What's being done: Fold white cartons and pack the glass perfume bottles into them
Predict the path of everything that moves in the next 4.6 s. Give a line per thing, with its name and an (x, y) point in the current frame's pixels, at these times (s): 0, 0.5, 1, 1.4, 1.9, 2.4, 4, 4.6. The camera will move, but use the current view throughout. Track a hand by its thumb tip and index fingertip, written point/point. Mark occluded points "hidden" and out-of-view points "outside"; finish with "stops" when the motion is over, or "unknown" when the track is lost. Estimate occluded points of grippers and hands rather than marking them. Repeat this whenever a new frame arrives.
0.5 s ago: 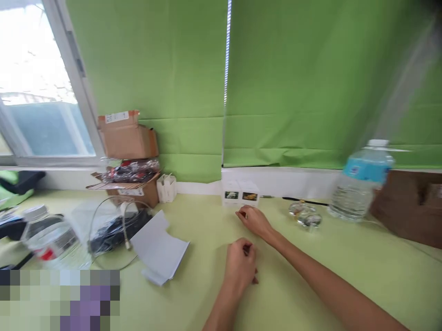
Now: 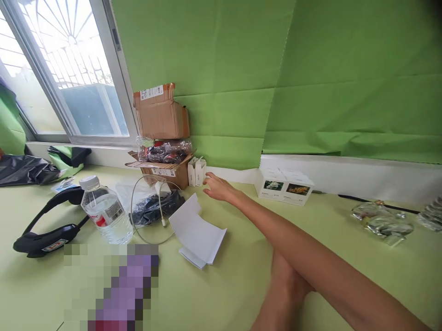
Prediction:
open white carton with printed text: (200, 172) (206, 177) (338, 226) (358, 237) (389, 267) (392, 264) (359, 254) (359, 254)
right hand: (206, 191)/(205, 184) (207, 184)/(206, 185) (323, 239)/(315, 229) (345, 252)/(338, 240) (368, 277)/(353, 272) (387, 283)/(375, 283) (388, 309)/(378, 317) (315, 298)/(318, 318)

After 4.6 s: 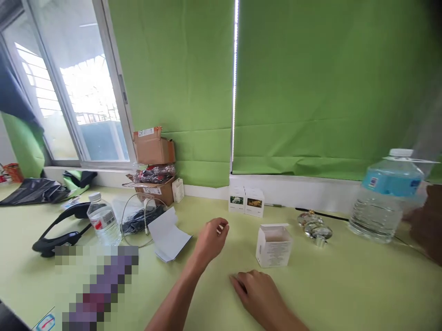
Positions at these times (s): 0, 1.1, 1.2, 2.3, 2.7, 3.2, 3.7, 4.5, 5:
white folding cardboard insert: (168, 235) (172, 235) (171, 234) (181, 215) (210, 231) (228, 249) (225, 253) (230, 260) (229, 262)
left hand: (228, 226)/(230, 226) (160, 225)/(162, 217) (159, 225)/(162, 221) (165, 215)/(166, 214) (190, 226)/(191, 222) (208, 237)/(215, 238) (217, 247)/(218, 240) (223, 260)/(226, 250) (223, 261)/(229, 255)
right hand: (237, 276)/(241, 293) (234, 276)/(241, 295) (235, 276)/(241, 295) (235, 277)/(244, 295) (234, 262)/(235, 243) (240, 256)/(232, 250) (238, 262)/(227, 253) (238, 267)/(235, 254) (239, 269)/(236, 267)

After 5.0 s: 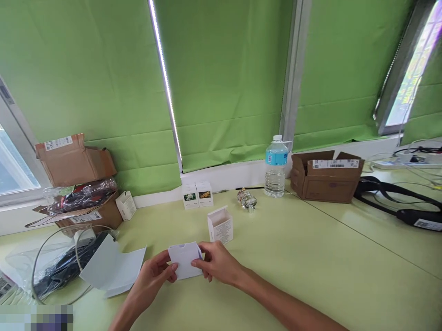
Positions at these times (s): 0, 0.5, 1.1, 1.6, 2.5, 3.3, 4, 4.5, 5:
open white carton with printed text: (221, 226) (221, 226) (221, 226) (222, 230) (227, 244) stops
white folding cardboard insert: (186, 260) (188, 259) (247, 192) (249, 196) (225, 219) (230, 215) (229, 219) (228, 220) (225, 224)
left hand: (178, 264)/(185, 254) (171, 256)/(181, 251) (190, 254)/(186, 242) (219, 231)/(216, 220) (221, 240)/(212, 221) (221, 239)/(211, 225) (220, 239)/(216, 228) (220, 240)/(216, 227) (220, 240)/(211, 220)
right hand: (194, 263)/(193, 261) (194, 266)/(200, 261) (252, 199)/(255, 204) (255, 200)/(256, 204) (232, 223)/(229, 216) (238, 216)/(235, 217) (239, 212)/(235, 210) (237, 214)/(232, 204) (239, 213)/(233, 207)

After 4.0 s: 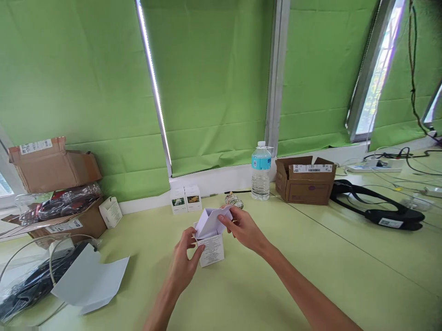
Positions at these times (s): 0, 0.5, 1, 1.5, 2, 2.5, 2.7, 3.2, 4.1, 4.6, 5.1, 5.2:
open white carton with printed text: (211, 247) (211, 247) (211, 246) (210, 245) (188, 232) (184, 229) stops
white folding cardboard insert: (213, 223) (211, 224) (208, 229) (206, 228) (186, 220) (182, 217) stops
round glass perfume bottle with green-white label: (236, 203) (236, 203) (236, 203) (236, 203) (236, 203) (236, 203) (236, 203) (234, 203) (238, 208) (237, 214) (238, 222) (236, 224)
left hand: (203, 245)/(200, 233) (203, 245)/(200, 232) (203, 245)/(196, 225) (206, 253)/(205, 239) (183, 242)/(182, 232) (183, 235)/(169, 224) (197, 242)/(196, 238) (204, 261)/(209, 260) (201, 261)/(206, 260) (200, 260)/(205, 258) (197, 258)/(198, 249) (198, 258)/(198, 247)
right hand: (221, 216)/(218, 215) (219, 218)/(215, 208) (221, 217)/(216, 211) (218, 226)/(214, 225) (219, 237)/(216, 236) (230, 227)/(228, 230) (241, 218)/(239, 222) (233, 210)/(240, 197) (238, 210)/(243, 211) (241, 216)/(244, 218) (241, 224)/(243, 226) (240, 227)/(242, 229)

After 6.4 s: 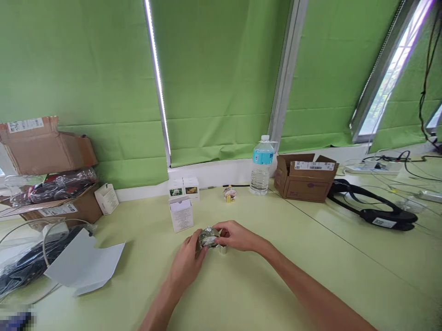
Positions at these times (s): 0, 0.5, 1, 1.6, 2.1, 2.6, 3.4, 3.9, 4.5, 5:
right hand: (218, 242)/(212, 240) (231, 246)/(224, 244) (227, 238)/(225, 239) (212, 226)/(208, 224) (211, 229)/(210, 232) (212, 225)/(207, 224) (210, 230)/(212, 236) (210, 229)/(212, 237) (208, 226)/(217, 238) (212, 225)/(209, 230)

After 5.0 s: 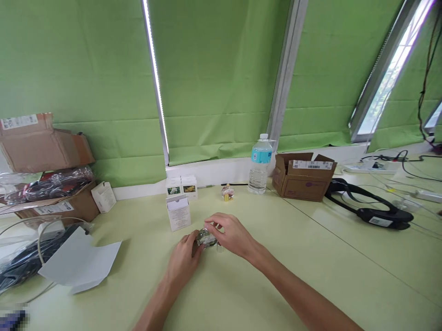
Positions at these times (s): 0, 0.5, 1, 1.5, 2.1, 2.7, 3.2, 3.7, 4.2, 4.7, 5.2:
open white carton with printed text: (179, 214) (179, 214) (179, 214) (179, 214) (179, 214) (179, 214) (179, 214) (179, 214) (179, 214) (182, 222) (182, 227)
white folding cardboard insert: (178, 203) (178, 203) (178, 203) (178, 203) (178, 203) (178, 203) (178, 203) (178, 203) (178, 204) (179, 208) (182, 212)
small silver perfume cap: hidden (219, 244) (219, 221) (207, 222) (206, 225) stops
left hand: (202, 245)/(202, 235) (202, 244)/(202, 235) (202, 245)/(203, 236) (201, 245)/(202, 236) (200, 245)/(202, 235) (201, 245)/(202, 235) (201, 245)/(203, 235) (201, 243)/(201, 235) (177, 223)/(169, 210) (180, 227)/(165, 206) (176, 235)/(174, 208)
right hand: (208, 224)/(206, 229) (220, 250)/(225, 247) (220, 222)/(215, 220) (209, 225)/(204, 217) (208, 228)/(201, 223) (207, 226)/(201, 227) (208, 227)/(202, 226) (211, 243)/(209, 240) stops

